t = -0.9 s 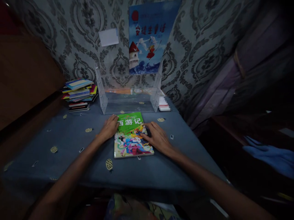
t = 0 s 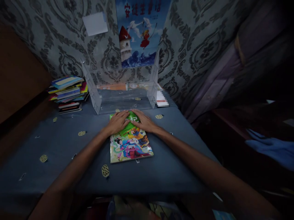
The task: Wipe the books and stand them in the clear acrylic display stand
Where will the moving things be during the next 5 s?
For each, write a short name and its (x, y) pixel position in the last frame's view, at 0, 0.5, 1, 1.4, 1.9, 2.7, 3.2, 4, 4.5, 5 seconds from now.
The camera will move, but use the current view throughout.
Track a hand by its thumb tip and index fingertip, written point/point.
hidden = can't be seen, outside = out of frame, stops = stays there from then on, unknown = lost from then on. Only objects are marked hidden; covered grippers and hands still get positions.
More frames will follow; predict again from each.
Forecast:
green Journey to the West book: (130, 136) (130, 136) (130, 136) (130, 136) (130, 136) (130, 136) (130, 136) (127, 138) (129, 134) (136, 116)
left hand: (129, 120)/(131, 114) (137, 120)/(137, 114) (137, 122)/(138, 114) (137, 122)/(137, 114) (139, 131)/(141, 123) (136, 174)/(140, 159) (127, 180)/(128, 159) (113, 125)/(110, 119) unknown
right hand: (130, 121)/(130, 111) (135, 123)/(133, 111) (137, 146)/(134, 130) (140, 163)/(136, 143) (145, 173)/(140, 153) (142, 175)/(137, 156) (143, 176)/(138, 156) (136, 136)/(134, 123) (138, 132)/(140, 120) (151, 107)/(149, 96)

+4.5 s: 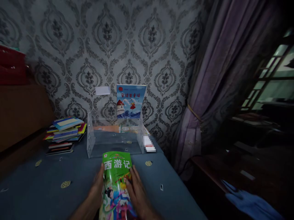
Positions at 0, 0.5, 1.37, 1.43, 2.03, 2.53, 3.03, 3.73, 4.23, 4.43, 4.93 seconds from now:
green Journey to the West book: (118, 185) (125, 164) (128, 149) (128, 140) (130, 110) (133, 108) (130, 114) stops
right hand: (128, 182)/(129, 167) (138, 155)/(136, 144) (139, 145)/(138, 142) (139, 137)/(138, 134) (141, 111)/(140, 104) unknown

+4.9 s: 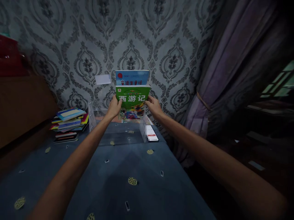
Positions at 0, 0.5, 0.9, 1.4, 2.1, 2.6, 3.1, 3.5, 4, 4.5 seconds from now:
small blue book with cream text panel: (72, 114) (72, 114) (72, 114) (72, 114) (68, 120) (67, 126) (66, 140) (68, 156) (81, 189) (120, 177)
left hand: (121, 100)/(120, 95) (119, 106)/(117, 99) (96, 132)/(99, 131) (70, 120)/(70, 115) (64, 129)/(64, 122) (68, 136)/(72, 128) (63, 154)/(71, 144) (56, 176)/(71, 161) outside/(86, 198) (121, 204)/(131, 189)
right hand: (144, 102)/(140, 96) (145, 107)/(143, 99) (134, 149)/(130, 144) (131, 160)/(128, 159) (130, 160)/(128, 160) (130, 160)/(127, 160) (130, 161)/(127, 161) (131, 162)/(127, 161) (131, 162)/(126, 161) (134, 159)/(130, 155)

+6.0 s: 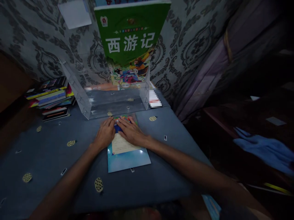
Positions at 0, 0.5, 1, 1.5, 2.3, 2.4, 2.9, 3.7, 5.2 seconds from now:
small blue book with cream text panel: (126, 142) (126, 142) (126, 142) (126, 142) (124, 143) (121, 146) (112, 152) (111, 152) (119, 138)
left hand: (112, 127)/(117, 121) (113, 126)/(117, 120) (113, 127)/(118, 121) (127, 124)/(132, 118) (126, 125)/(132, 120) (126, 125)/(132, 123) (140, 140)/(136, 134) (138, 136)/(135, 135) (132, 153)/(136, 140)
right hand: (119, 132)/(116, 123) (125, 128)/(125, 117) (126, 126)/(126, 116) (132, 119)/(127, 115) (136, 116)/(130, 113) (137, 116)/(132, 114) (140, 117)/(135, 117) (138, 121)/(134, 122) (129, 121)/(126, 115)

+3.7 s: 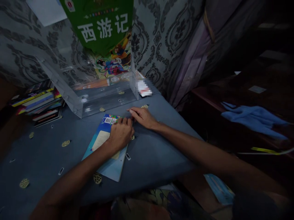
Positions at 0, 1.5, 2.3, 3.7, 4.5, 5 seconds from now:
small blue book with cream text panel: (107, 145) (113, 130) stops
left hand: (131, 126)/(129, 125) (127, 142)/(130, 130) (133, 148)/(133, 137) (114, 162)/(121, 150) (104, 168)/(108, 156) (116, 160)/(120, 151)
right hand: (129, 110)/(126, 113) (122, 113)/(118, 108) (134, 134)/(127, 132) (141, 153)/(132, 150) (126, 173)/(117, 152) (137, 164)/(127, 149)

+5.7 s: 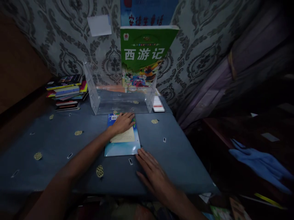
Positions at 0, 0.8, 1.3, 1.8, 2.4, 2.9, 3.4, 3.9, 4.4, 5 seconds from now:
left hand: (135, 122)/(135, 117) (123, 123)/(126, 118) (122, 123)/(125, 118) (119, 123)/(120, 117) (117, 122)/(119, 117) (115, 122)/(118, 116) (113, 121)/(118, 117) (113, 121)/(118, 117) (113, 121)/(118, 117) (132, 121)/(135, 117)
right hand: (140, 170)/(133, 155) (128, 126)/(126, 116) (128, 124)/(127, 115) (128, 126)/(127, 115) (125, 125)/(125, 116) (120, 124)/(123, 114) (109, 144)/(107, 133) (111, 164)/(104, 153) (123, 155)/(117, 142) (124, 154)/(119, 142)

